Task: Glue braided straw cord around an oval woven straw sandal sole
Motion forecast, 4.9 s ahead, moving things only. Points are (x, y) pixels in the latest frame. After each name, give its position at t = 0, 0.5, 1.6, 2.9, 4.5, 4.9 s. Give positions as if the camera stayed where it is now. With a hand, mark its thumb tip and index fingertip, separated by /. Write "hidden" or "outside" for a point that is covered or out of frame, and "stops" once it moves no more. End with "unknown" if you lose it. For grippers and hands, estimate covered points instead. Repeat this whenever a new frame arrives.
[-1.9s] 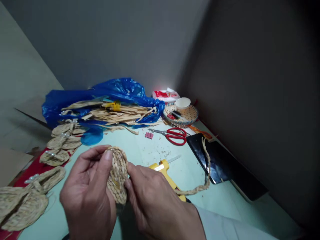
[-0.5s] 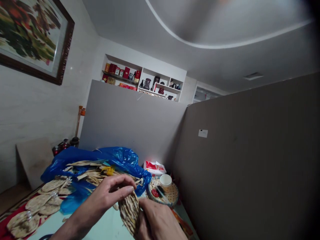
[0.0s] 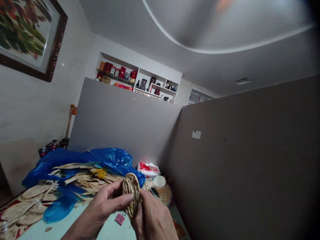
oval woven straw sole: (131, 194) (130, 197) (141, 211) (128, 223) (136, 229) (133, 228)
braided straw cord: hidden (136, 230) (148, 237) hidden outside outside
left hand: (135, 191)/(141, 183) (136, 188)/(137, 181) (147, 216)/(146, 200) (134, 199)/(131, 179) (142, 208)/(136, 200) unknown
right hand: (140, 203)/(133, 199) (138, 202)/(130, 198) (150, 195)/(144, 204) (144, 205)/(140, 199) (145, 200)/(136, 197) (156, 193)/(150, 195)

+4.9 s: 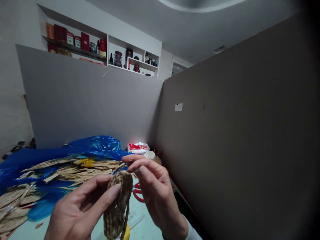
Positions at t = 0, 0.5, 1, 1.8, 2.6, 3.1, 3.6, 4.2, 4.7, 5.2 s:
oval woven straw sole: (118, 203) (114, 203) (107, 201) (102, 198) (110, 199) (119, 194) (117, 190) (108, 181) (111, 185) (112, 192)
braided straw cord: (127, 219) (126, 219) (121, 223) (118, 220) (122, 225) (131, 213) (131, 219) (139, 221) (143, 227) (148, 231)
right hand: (138, 168)/(130, 171) (149, 164)/(148, 184) (137, 166)/(129, 173) (134, 163)/(147, 186) (128, 169)/(123, 176) (125, 182)/(129, 179) (125, 173)/(123, 180) (108, 202)/(111, 183) (112, 205)/(113, 199) (113, 206)/(115, 208)

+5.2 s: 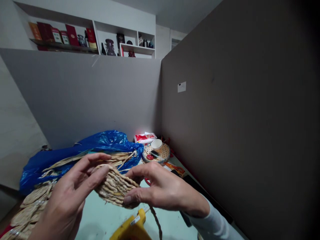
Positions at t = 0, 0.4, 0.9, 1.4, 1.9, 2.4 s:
oval woven straw sole: (115, 186) (118, 187) (119, 190) (95, 223) outside (92, 208)
braided straw cord: (157, 221) (167, 217) (169, 220) (121, 190) (103, 198) (107, 180)
left hand: (110, 162)/(108, 155) (112, 169)/(105, 171) (109, 172)/(109, 164) (87, 205)/(80, 200) (90, 223)/(86, 235) (89, 204)/(86, 196)
right hand: (115, 201)/(120, 201) (123, 189)/(129, 196) (121, 193)/(123, 195) (129, 189)/(120, 189) (107, 184)/(104, 191) (131, 173)/(126, 174)

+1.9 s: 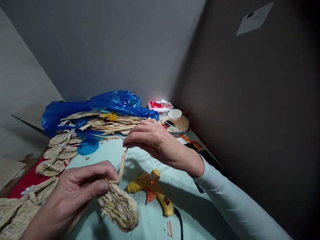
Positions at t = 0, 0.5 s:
oval woven straw sole: (118, 205) (110, 161)
braided straw cord: (123, 157) (125, 140)
left hand: (112, 178)/(109, 185) (107, 157)/(104, 150)
right hand: (128, 144)/(124, 150) (150, 138)/(144, 138)

